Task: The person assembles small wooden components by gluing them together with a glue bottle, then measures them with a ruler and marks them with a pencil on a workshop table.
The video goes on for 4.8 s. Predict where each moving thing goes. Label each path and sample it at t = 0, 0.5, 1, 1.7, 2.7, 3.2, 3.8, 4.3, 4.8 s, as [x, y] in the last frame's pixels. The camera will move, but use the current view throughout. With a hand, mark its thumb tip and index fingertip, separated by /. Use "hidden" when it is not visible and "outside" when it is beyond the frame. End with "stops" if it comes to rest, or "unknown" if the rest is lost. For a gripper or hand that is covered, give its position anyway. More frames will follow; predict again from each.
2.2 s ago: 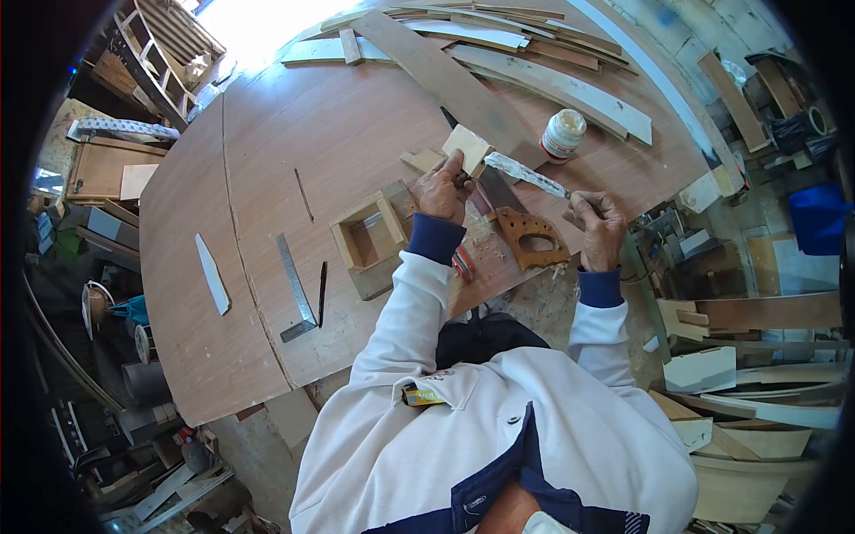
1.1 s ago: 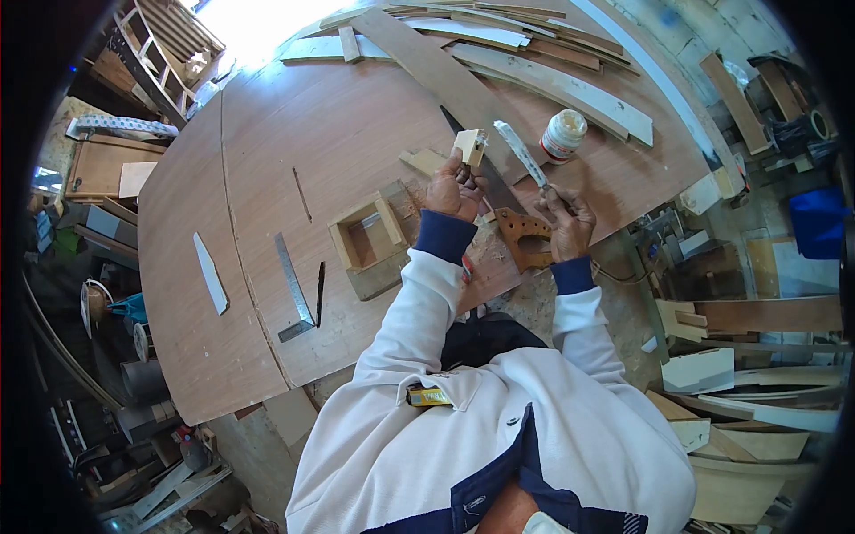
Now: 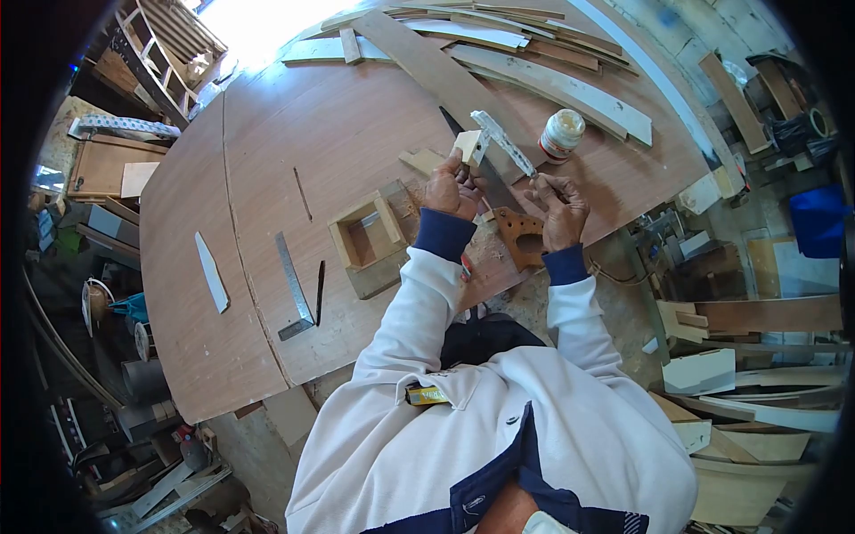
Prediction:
glue-coated spreader stick: [508, 147] [495, 153] [494, 155] [485, 166] [600, 125] [587, 114] [569, 119] stops
small rectangular wooden block: [470, 147] [465, 151] [469, 151] [470, 148] [476, 162] [410, 195] [367, 251] [372, 241] [373, 244]
left hand: [453, 150]/[465, 153] [450, 151]/[462, 156] [455, 152]/[467, 156] [455, 155]/[463, 157] [467, 165]/[465, 167] [406, 204]/[396, 189] [355, 264]/[352, 247] [366, 255]/[365, 240] [367, 254]/[367, 241]
right hand: [541, 181]/[542, 179] [532, 184]/[532, 182] [527, 184]/[530, 180] [526, 194]/[527, 190] [626, 156]/[628, 156] [609, 104]/[609, 102] [566, 116]/[564, 107] [435, 229]/[432, 219] [414, 238]/[413, 226]

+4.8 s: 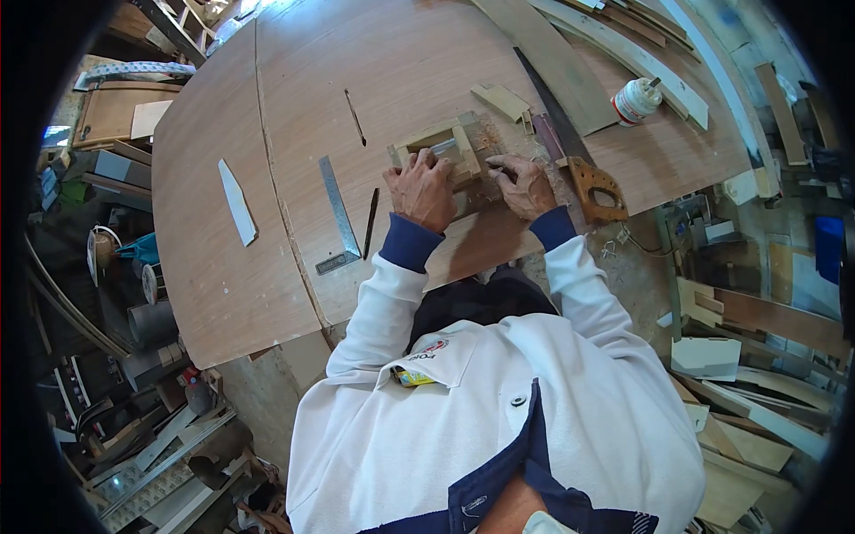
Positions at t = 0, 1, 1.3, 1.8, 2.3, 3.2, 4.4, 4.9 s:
small rectangular wooden block: [454, 172] [461, 174] [450, 177] [448, 180] stops
left hand: [447, 182]/[447, 168] [449, 183]/[451, 175] [441, 200]/[434, 157] [429, 204]/[414, 193] [426, 199]/[416, 194] [427, 194]/[419, 194] [429, 198]/[400, 162] [421, 201]/[393, 136]
right hand: [495, 173]/[492, 160] [485, 176]/[486, 165] [482, 184]/[485, 165] [482, 181]/[486, 164] [455, 169]/[487, 168] [455, 167]/[484, 163] [459, 173]/[481, 152] [478, 178]/[457, 111]

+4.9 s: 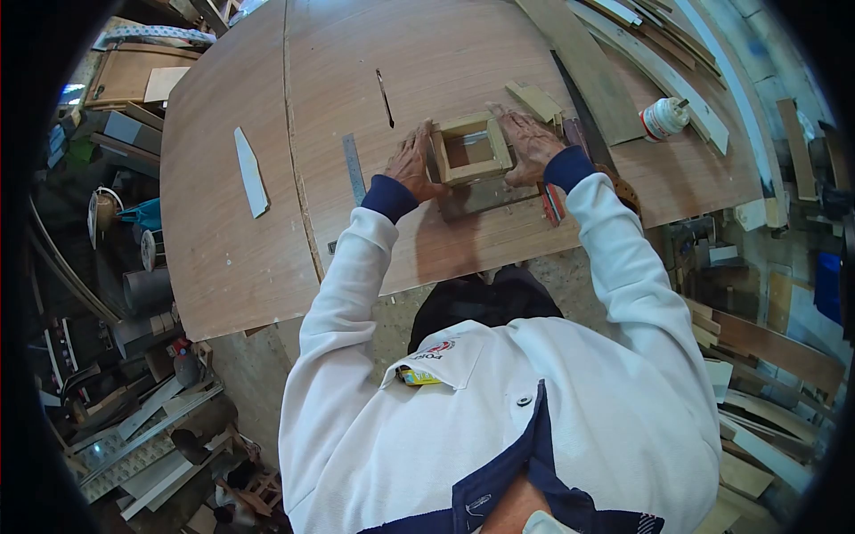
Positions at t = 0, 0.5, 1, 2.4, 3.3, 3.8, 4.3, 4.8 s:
small rectangular wooden block: [473, 171] [472, 172] [489, 170] [498, 171] stops
left hand: [447, 189]/[426, 121] [449, 191]/[431, 125] [476, 205]/[424, 145] [461, 138]/[450, 135] [454, 134]/[456, 125] stops
right hand: [508, 173]/[495, 104] [513, 167]/[488, 109] [509, 184]/[516, 115] [489, 206]/[520, 140] unknown

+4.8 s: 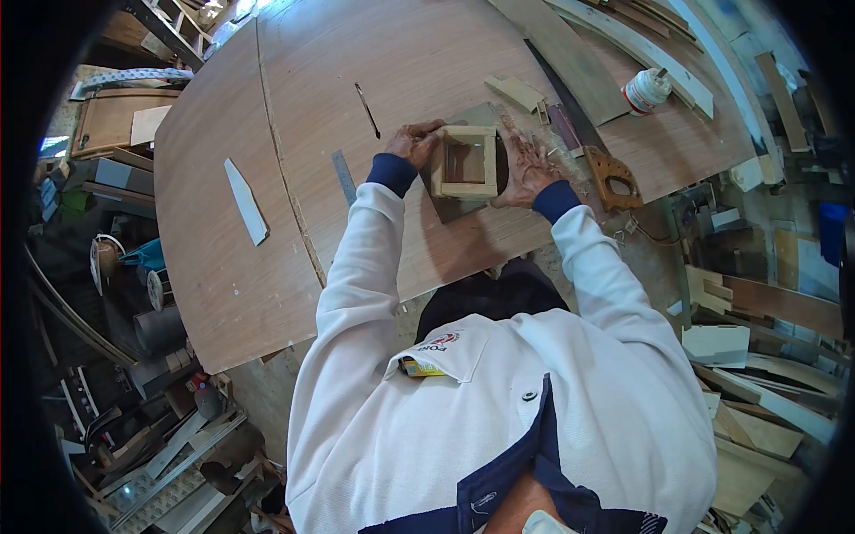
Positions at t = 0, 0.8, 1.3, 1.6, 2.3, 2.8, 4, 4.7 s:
left hand: [439, 135]/[441, 126] [445, 203]/[451, 183] [449, 194]/[452, 170] [468, 142]/[474, 113] [470, 135]/[482, 126] [469, 134]/[481, 126] [475, 135]/[483, 123] [454, 211]/[413, 147]
right hand: [495, 202]/[503, 128] [501, 201]/[500, 180] [506, 202]/[507, 182] [501, 205]/[507, 196] [502, 200]/[506, 198] [504, 200]/[507, 199] [503, 184]/[507, 185] [513, 200]/[513, 197]

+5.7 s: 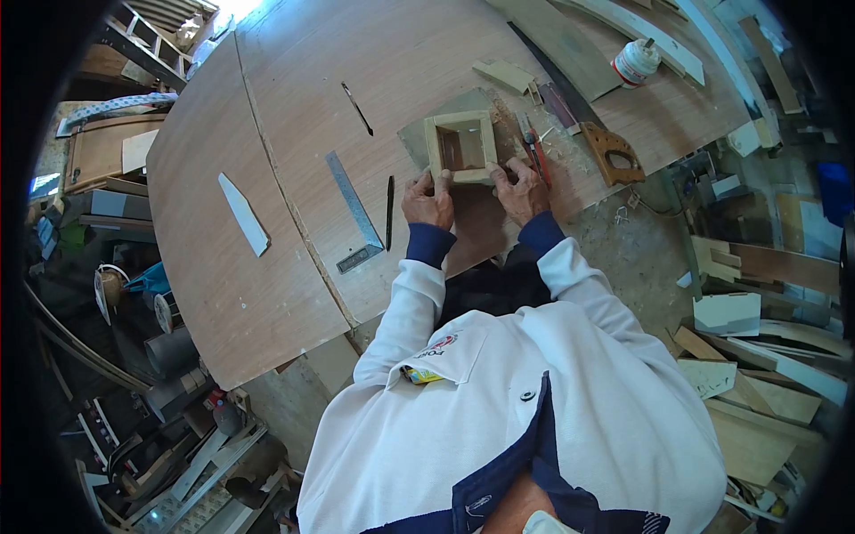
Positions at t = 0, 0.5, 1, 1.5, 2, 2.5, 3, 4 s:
small rectangular wooden block: [488, 144] [488, 146] [489, 146] [489, 145] [501, 149] [522, 151] [534, 153] hidden
small open wooden box frame: [461, 147] [461, 149] [462, 150] [462, 149] [473, 148] [493, 153] [506, 156] [511, 116]
left hand: [443, 172]/[434, 169] [424, 124]/[413, 116] [429, 124]/[429, 116] [419, 132]/[415, 126] [448, 149]/[447, 149] [465, 158]/[464, 158] [480, 158]/[472, 137] [468, 170]/[482, 115]
right hand: [491, 165]/[503, 172] [494, 115]/[492, 110] [486, 116]/[485, 109] [510, 115]/[507, 107] [517, 158]/[519, 154] [524, 171]/[520, 173] [553, 175]/[536, 172] [560, 142]/[526, 139]

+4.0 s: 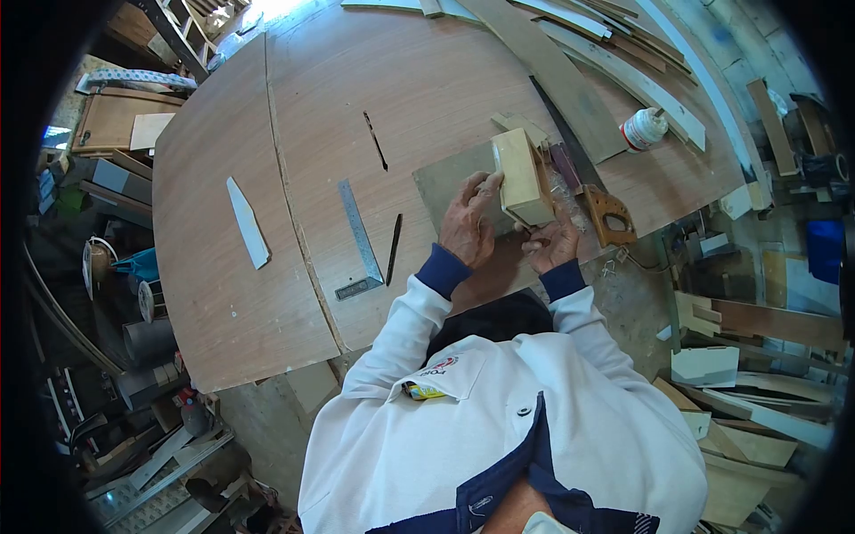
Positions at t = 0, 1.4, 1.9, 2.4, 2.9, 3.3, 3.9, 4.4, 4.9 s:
small open wooden box frame: [525, 178] [479, 194] [470, 196] [461, 197] stops
left hand: [479, 223]/[500, 174] [449, 207]/[452, 197] [440, 199]/[438, 187] [445, 204]/[437, 188] [440, 192]/[438, 188] stops
right hand: [564, 204]/[533, 197] [503, 228]/[529, 192] [500, 227]/[513, 196] [477, 237]/[502, 203] [495, 242]/[520, 169] stops

